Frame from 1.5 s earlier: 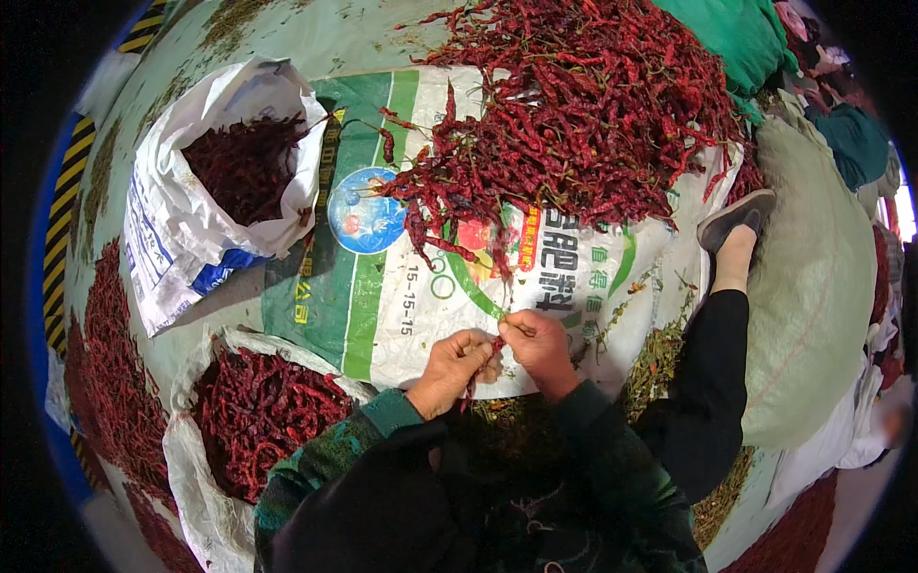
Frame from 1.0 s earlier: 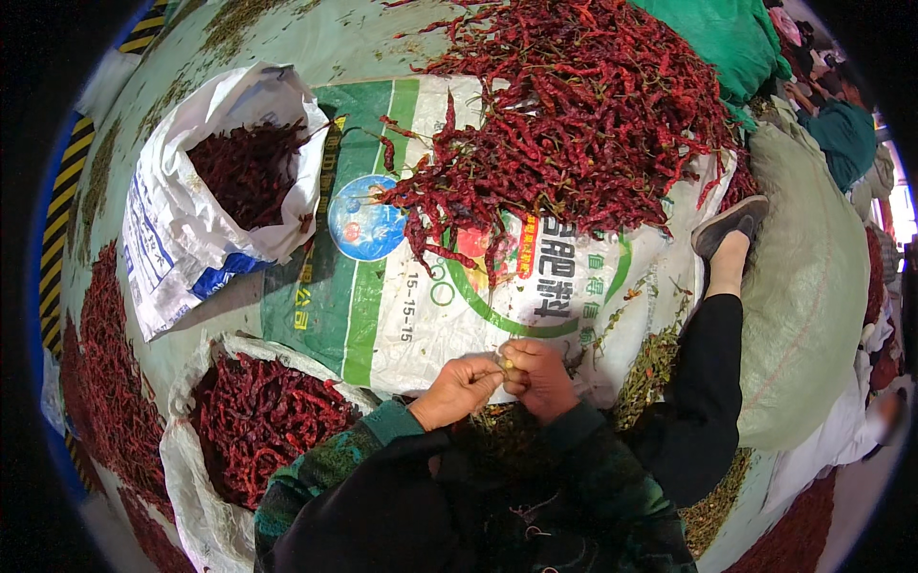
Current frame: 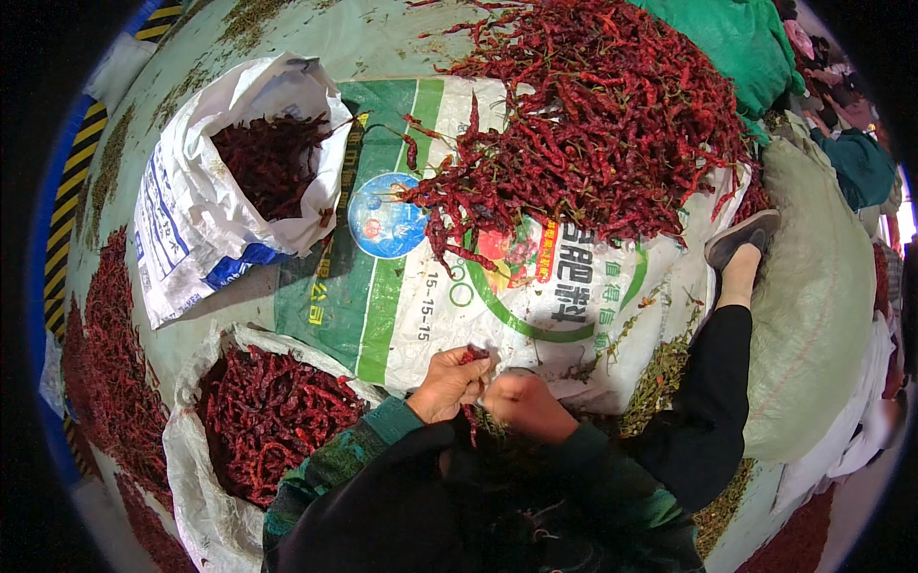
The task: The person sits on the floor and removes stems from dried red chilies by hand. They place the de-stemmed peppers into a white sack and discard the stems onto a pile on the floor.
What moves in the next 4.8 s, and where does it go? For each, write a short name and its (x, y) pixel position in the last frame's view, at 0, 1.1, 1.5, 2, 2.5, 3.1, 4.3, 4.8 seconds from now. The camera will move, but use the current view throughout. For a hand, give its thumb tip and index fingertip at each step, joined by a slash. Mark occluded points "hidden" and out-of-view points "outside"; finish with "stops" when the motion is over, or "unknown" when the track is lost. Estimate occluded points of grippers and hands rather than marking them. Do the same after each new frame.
bunch of dried red chilies: (470, 384) (300, 353) hidden hidden hidden hidden hidden hidden
dried red chili: (472, 258) (472, 258) (479, 268) (489, 283) (426, 330) hidden hidden hidden
left hand: (481, 354)/(487, 356) (300, 377)/(301, 375) (258, 449)/(233, 423) (447, 357)/(448, 339) (496, 361)/(497, 332) (492, 423)/(490, 433) (514, 369)/(517, 361) (471, 326)/(482, 335)
right hand: (486, 415)/(491, 416) (531, 342)/(527, 333) (511, 277)/(513, 270) (517, 305)/(522, 297) (505, 356)/(511, 357) (524, 450)/(516, 445) (637, 325)/(618, 302) (560, 326)/(558, 321)

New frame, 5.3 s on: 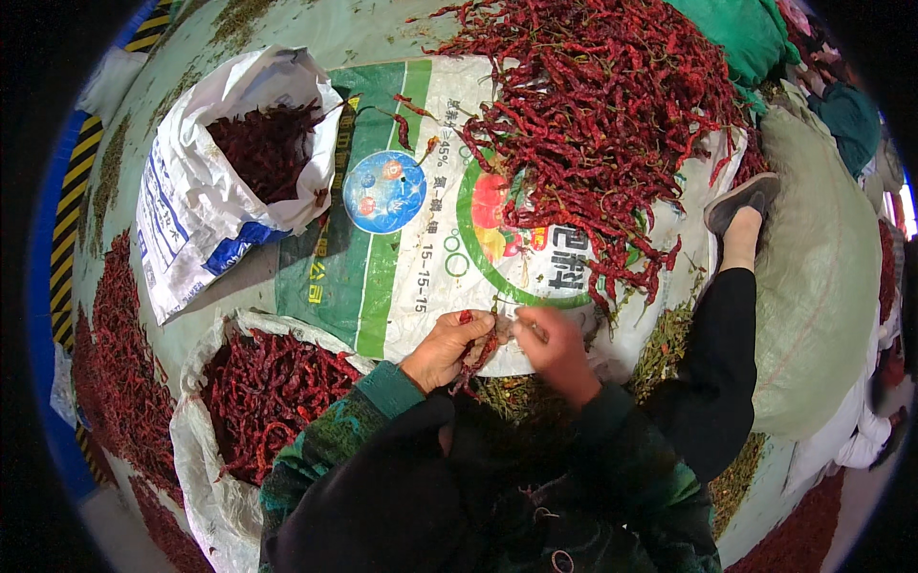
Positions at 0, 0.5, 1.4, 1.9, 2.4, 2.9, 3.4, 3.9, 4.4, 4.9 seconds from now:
bunch of dried red chilies: hidden hidden hidden hidden hidden hidden hidden (464, 327) (464, 335) (475, 343)
dark red dried chili: (403, 130) (403, 130) (403, 130) (397, 129) (508, 299) (508, 345) hidden hidden hidden hidden
left hand: (493, 319)/(500, 327) (511, 352)/(506, 365) (324, 157)/(322, 152) (411, 152)/(408, 139) (525, 313)/(517, 309) (523, 354)/(520, 353) (497, 407)/(512, 402) (490, 317)/(500, 328) (489, 323)/(498, 335) (499, 325)/(509, 312)
right hand: (520, 329)/(519, 315) (509, 325)/(508, 327) (527, 382)/(522, 378) (530, 392)/(525, 383) (540, 310)/(530, 308) (520, 336)/(519, 335) (521, 357)/(523, 369) (572, 295)/(572, 283) (587, 271)/(589, 273) (530, 312)/(532, 306)

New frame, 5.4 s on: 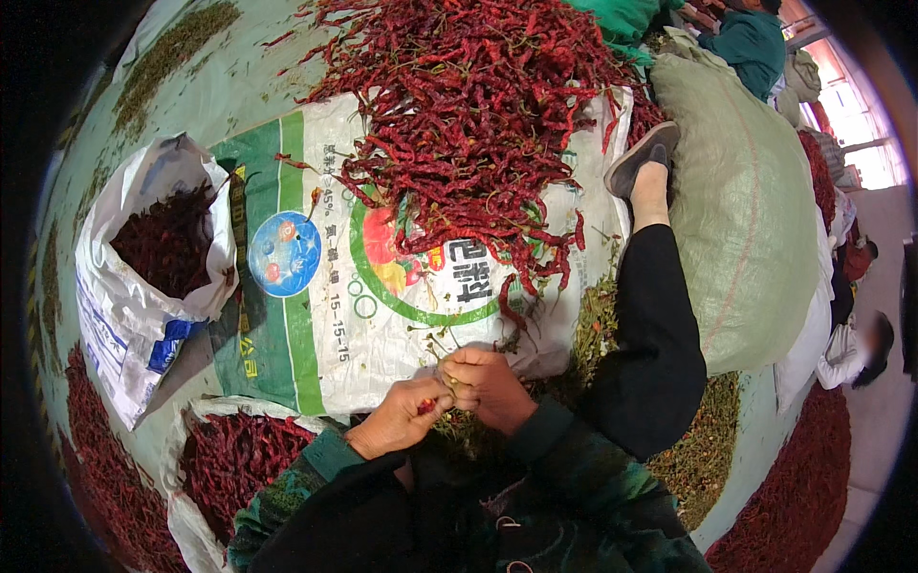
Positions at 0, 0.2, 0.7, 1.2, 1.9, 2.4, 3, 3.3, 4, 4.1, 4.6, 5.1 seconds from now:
bunch of dried red chilies: (426, 405) (431, 403) (439, 399) (429, 436) (410, 389) (419, 381) (413, 367) (413, 379) (414, 378) (412, 381) (394, 382) (413, 378)
left hand: (452, 399)/(449, 401) (454, 412)/(456, 402) (439, 398)/(454, 365) (455, 453)/(450, 454) (439, 375)/(444, 375) (437, 366)/(435, 360) (438, 364)/(437, 360) (437, 358)/(434, 363) (432, 366)/(432, 369) (431, 369)/(430, 372) (413, 362)/(417, 354) (440, 375)/(439, 370)
right hand: (447, 368)/(444, 375) (501, 348)/(512, 342) (464, 392)/(465, 389) (479, 461)/(486, 463) (520, 322)/(524, 317) (452, 391)/(445, 382) (503, 344)/(507, 340) (560, 291)/(576, 288) (445, 394)/(452, 389) (439, 403)/(444, 403) (473, 364)/(468, 353) (446, 379)/(452, 375)

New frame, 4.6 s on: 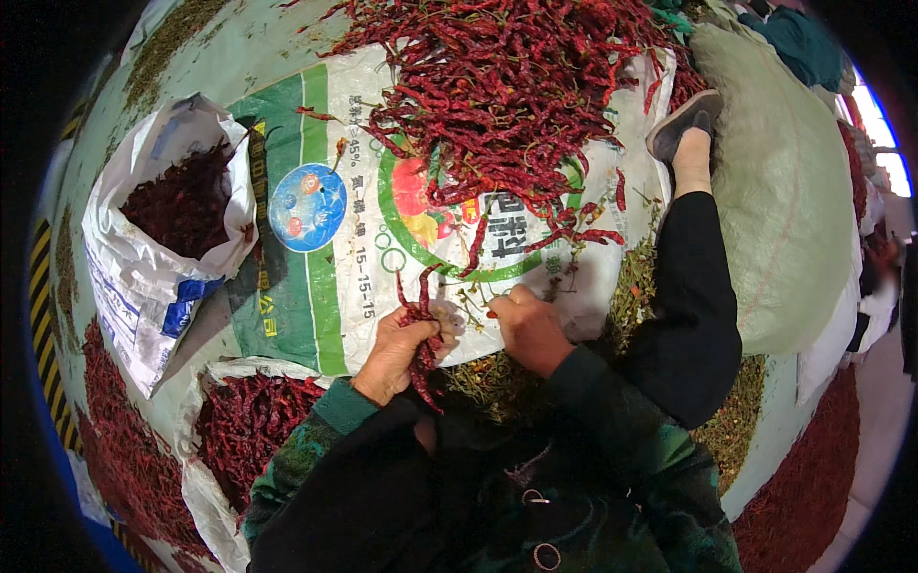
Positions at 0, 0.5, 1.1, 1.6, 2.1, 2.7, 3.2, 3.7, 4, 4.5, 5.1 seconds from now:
bunch of dried red chilies: (420, 341) (440, 337) (433, 357) (412, 361) (409, 331) (438, 320) (281, 220) (211, 220) (240, 310) hidden hidden
dried red chili: (601, 235) (601, 235) (601, 235) (601, 235) (601, 235) (601, 235) (601, 235) (601, 235) (601, 235) (601, 235) (583, 213)
left hand: (441, 320)/(446, 312) (469, 335)/(468, 329) (454, 337)/(459, 339) (440, 347)/(445, 355) (431, 314)/(435, 310) (465, 312)/(471, 309) (273, 196)/(280, 199) (187, 199)/(186, 203) (252, 306)/(258, 301) (246, 453)/(232, 441) (247, 443)/(239, 430)
right hand: (504, 324)/(499, 312) (476, 339)/(482, 335) (473, 349)/(472, 350) (487, 326)/(484, 319) (482, 212)/(488, 216) (457, 282)/(457, 284) (505, 316)/(504, 323) (511, 354)/(512, 359) (514, 345)/(512, 348) (504, 364)/(503, 357) (573, 222)/(580, 229)

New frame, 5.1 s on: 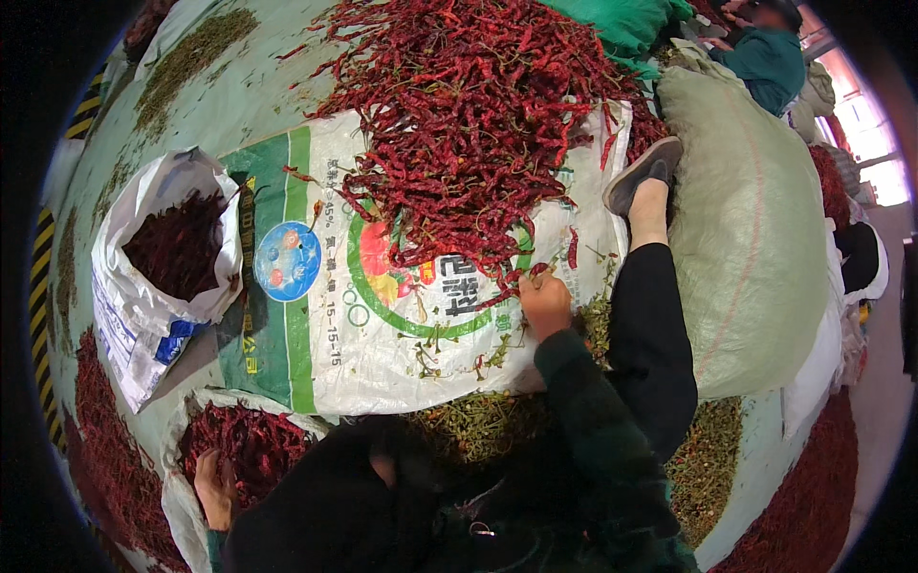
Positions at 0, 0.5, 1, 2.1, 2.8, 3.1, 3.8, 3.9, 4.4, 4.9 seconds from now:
bunch of dried red chilies: hidden hidden hidden (427, 351) (399, 377) (389, 370) (401, 371) (398, 370) (399, 371) (395, 388)
left hand: (225, 462)/(219, 450) (416, 393)/(430, 368) (441, 392)/(428, 394) (429, 358)/(436, 362) (415, 355)/(424, 357) (384, 342)/(398, 345) (426, 373)/(429, 368) (423, 372)/(423, 369) (416, 374)/(420, 379) (411, 372)/(419, 372)
right hand: (527, 280)/(534, 285) (448, 398)/(449, 396) (440, 389)/(443, 377) (441, 386)/(450, 384) (432, 365)/(433, 369) (447, 369)/(454, 370) (434, 384)/(441, 378) (432, 382)/(440, 379) (430, 455)/(435, 454) (519, 328)/(521, 332)

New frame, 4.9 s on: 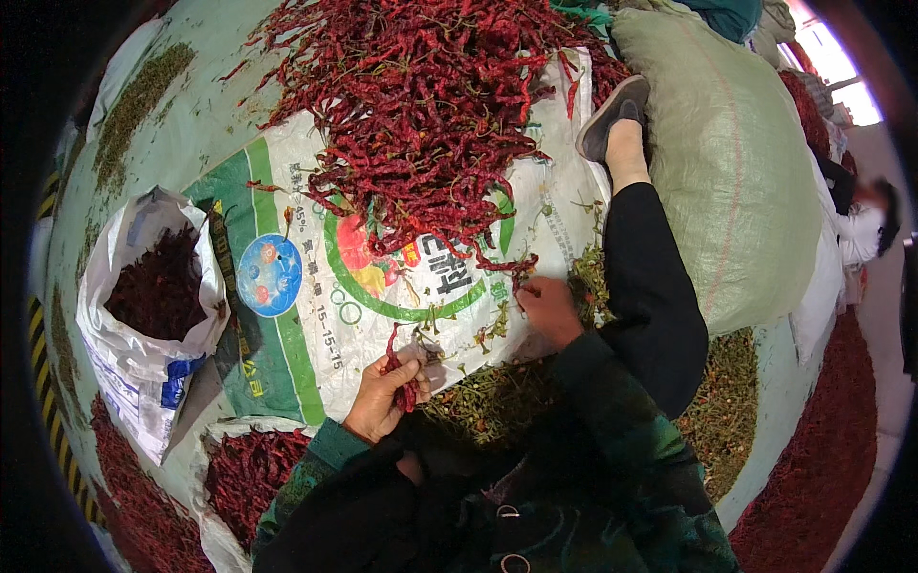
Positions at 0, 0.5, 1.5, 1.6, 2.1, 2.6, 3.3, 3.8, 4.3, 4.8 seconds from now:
bunch of dried red chilies: (402, 381) (397, 362) (405, 386) (392, 382) (382, 375) (384, 380) (413, 381) (380, 367) (409, 375) (397, 379)
dried red chili: (496, 265) (496, 265) (496, 265) (417, 314) (399, 366) hidden hidden hidden hidden hidden
dried red chili: hidden (462, 259) (462, 259) (462, 259) (462, 259) (441, 297) hidden hidden hidden hidden
dried red chili: hidden hidden hidden hidden hidden hidden hidden (422, 307) (421, 413) (409, 417)
left hand: (415, 362)/(423, 360) (416, 347)/(421, 337) (419, 374)/(427, 371) (405, 362)/(414, 356) (390, 347)/(399, 353) (379, 342)/(392, 354) (432, 377)/(430, 374) (390, 342)/(403, 344) (422, 361)/(431, 364) (410, 356)/(418, 356)
right hand: (516, 295)/(520, 298) (446, 357)/(452, 359) (435, 348)/(439, 352) (440, 319)/(441, 315) (435, 352)/(436, 348) (458, 328)/(464, 325) (455, 346)/(462, 347) (445, 340)/(451, 341) (419, 340)/(417, 344) (446, 333)/(443, 340)

